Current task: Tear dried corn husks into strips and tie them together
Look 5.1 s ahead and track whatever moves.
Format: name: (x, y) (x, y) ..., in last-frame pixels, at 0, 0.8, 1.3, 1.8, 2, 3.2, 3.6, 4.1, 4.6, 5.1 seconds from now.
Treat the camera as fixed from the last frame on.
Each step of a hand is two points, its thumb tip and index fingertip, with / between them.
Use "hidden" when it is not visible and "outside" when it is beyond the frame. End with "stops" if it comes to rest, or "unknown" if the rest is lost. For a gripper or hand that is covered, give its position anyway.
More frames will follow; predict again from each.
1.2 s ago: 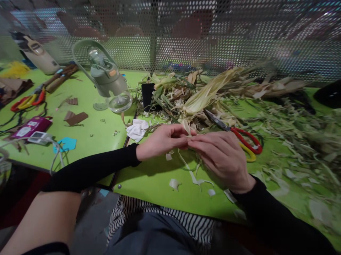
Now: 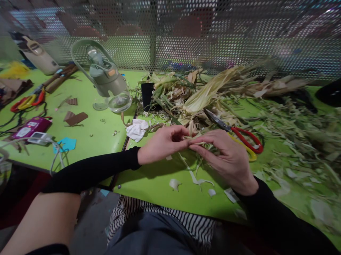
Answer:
knotted corn husk strips: (191, 138) (195, 142) (193, 145) (191, 147) (187, 147) (192, 146) (195, 149) (202, 148) stops
left hand: (194, 143)/(189, 140) (195, 143)/(192, 150) (194, 146)/(193, 151) (192, 152)/(194, 155) (194, 152)/(193, 158) (187, 147)/(194, 148) (190, 148)/(198, 147) (197, 149)/(202, 147) (199, 146)/(193, 138) (200, 147)/(194, 138)
right hand: (191, 143)/(190, 144) (196, 140)/(194, 135) (195, 143)/(191, 140) (192, 144)/(187, 144) (190, 145)/(187, 146) (198, 147)/(198, 150) (201, 149)/(199, 153) (197, 145)/(202, 144) (195, 139)/(194, 142) (199, 135)/(196, 142)

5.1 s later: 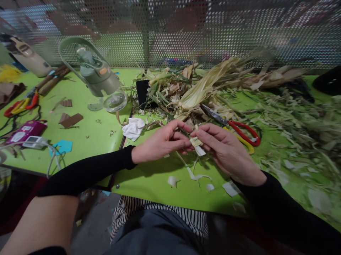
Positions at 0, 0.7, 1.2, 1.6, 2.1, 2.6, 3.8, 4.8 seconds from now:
knotted corn husk strips: (196, 142) (192, 142) (187, 132) (189, 134) (188, 134) (188, 136) (189, 135) (186, 132)
left hand: (196, 142)/(190, 134) (195, 143)/(192, 141) (189, 136)/(185, 131) (200, 140)/(190, 136) (186, 129)/(190, 132) (193, 141)/(187, 136) (190, 137)/(185, 133) (186, 133)/(184, 135)
right hand: (194, 130)/(193, 137) (197, 128)/(194, 132) (194, 134)/(198, 147) (192, 133)/(192, 136) (198, 124)/(196, 132) (189, 136)/(203, 152) (191, 129)/(191, 132) (187, 138)/(190, 140)

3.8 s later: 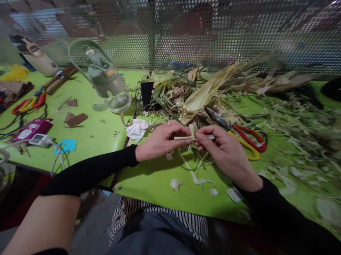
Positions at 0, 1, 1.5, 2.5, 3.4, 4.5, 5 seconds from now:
knotted corn husk strips: (193, 138) (190, 135) (192, 139) (196, 148) (190, 138) (192, 146) (188, 138)
left hand: (195, 141)/(189, 137) (190, 136)/(188, 138) (187, 142)/(187, 145) (202, 147)/(190, 157) (197, 144)/(190, 138) (202, 156)/(194, 157) (189, 136)/(193, 138)
right hand: (196, 133)/(195, 135) (191, 141)/(194, 143) (190, 145)/(196, 156) (204, 148)/(211, 161) (192, 139)/(196, 152) (192, 141)/(193, 144) (216, 123)/(205, 129)

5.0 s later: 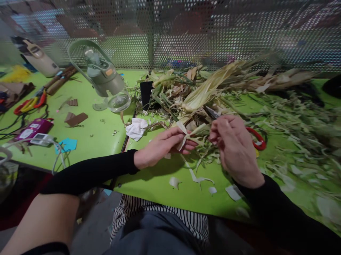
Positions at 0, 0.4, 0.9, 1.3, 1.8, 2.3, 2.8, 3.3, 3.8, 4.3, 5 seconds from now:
knotted corn husk strips: (187, 136) (189, 138) (188, 139) (188, 145) (188, 132) (187, 136) (187, 141) (187, 130) (186, 135) stops
left hand: (188, 134)/(192, 136) (192, 141)/(188, 137) (195, 139)/(188, 139) (198, 146)/(188, 145) (187, 132)/(189, 128) (193, 138)/(190, 136) (194, 146)/(186, 143) (189, 132)/(187, 131) (189, 138)/(187, 135) (190, 140)/(185, 136) (188, 144)/(190, 141)
right hand: (215, 121)/(204, 127) (190, 136)/(193, 144) (189, 138)/(193, 150) (194, 138)/(206, 153) (188, 136)/(196, 146) (188, 141)/(194, 152) (192, 140)/(209, 156) (194, 131)/(193, 138) (185, 140)/(185, 143) (187, 143)/(189, 152) (188, 136)/(187, 141)

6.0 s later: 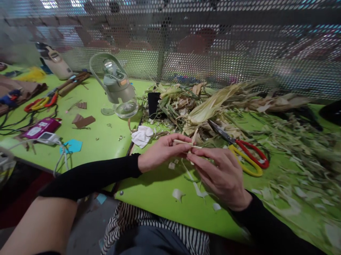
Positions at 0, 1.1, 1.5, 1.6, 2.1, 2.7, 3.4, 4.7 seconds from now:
knotted corn husk strips: (191, 145) (192, 147) (191, 149) (191, 148) (190, 148) (193, 149) (192, 154) (194, 151)
left hand: (195, 145)/(191, 143) (195, 152)/(192, 147) (194, 152)/(191, 148) (192, 147)/(189, 145) (192, 149)/(190, 147) (197, 157)/(191, 152) (195, 156)/(190, 157) (196, 153)/(192, 151)
right hand: (195, 158)/(184, 156) (193, 149)/(193, 152) (193, 149)/(194, 152) (195, 148)/(194, 146) (195, 155)/(189, 153) (192, 150)/(198, 138) (196, 157)/(191, 158) (198, 151)/(195, 148)

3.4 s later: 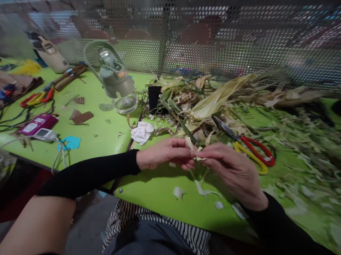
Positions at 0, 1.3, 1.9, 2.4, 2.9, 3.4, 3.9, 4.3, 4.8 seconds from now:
left hand: (199, 155)/(193, 155) (199, 151)/(194, 148) (195, 156)/(193, 152) (194, 151)/(193, 157) (195, 153)/(195, 157) (195, 151)/(195, 155) (195, 152)/(200, 152) (198, 150)/(198, 152) (196, 155)/(197, 153)
right hand: (200, 156)/(194, 156) (201, 149)/(198, 145) (198, 153)/(194, 152) (195, 152)/(192, 142) (198, 155)/(194, 152) stops

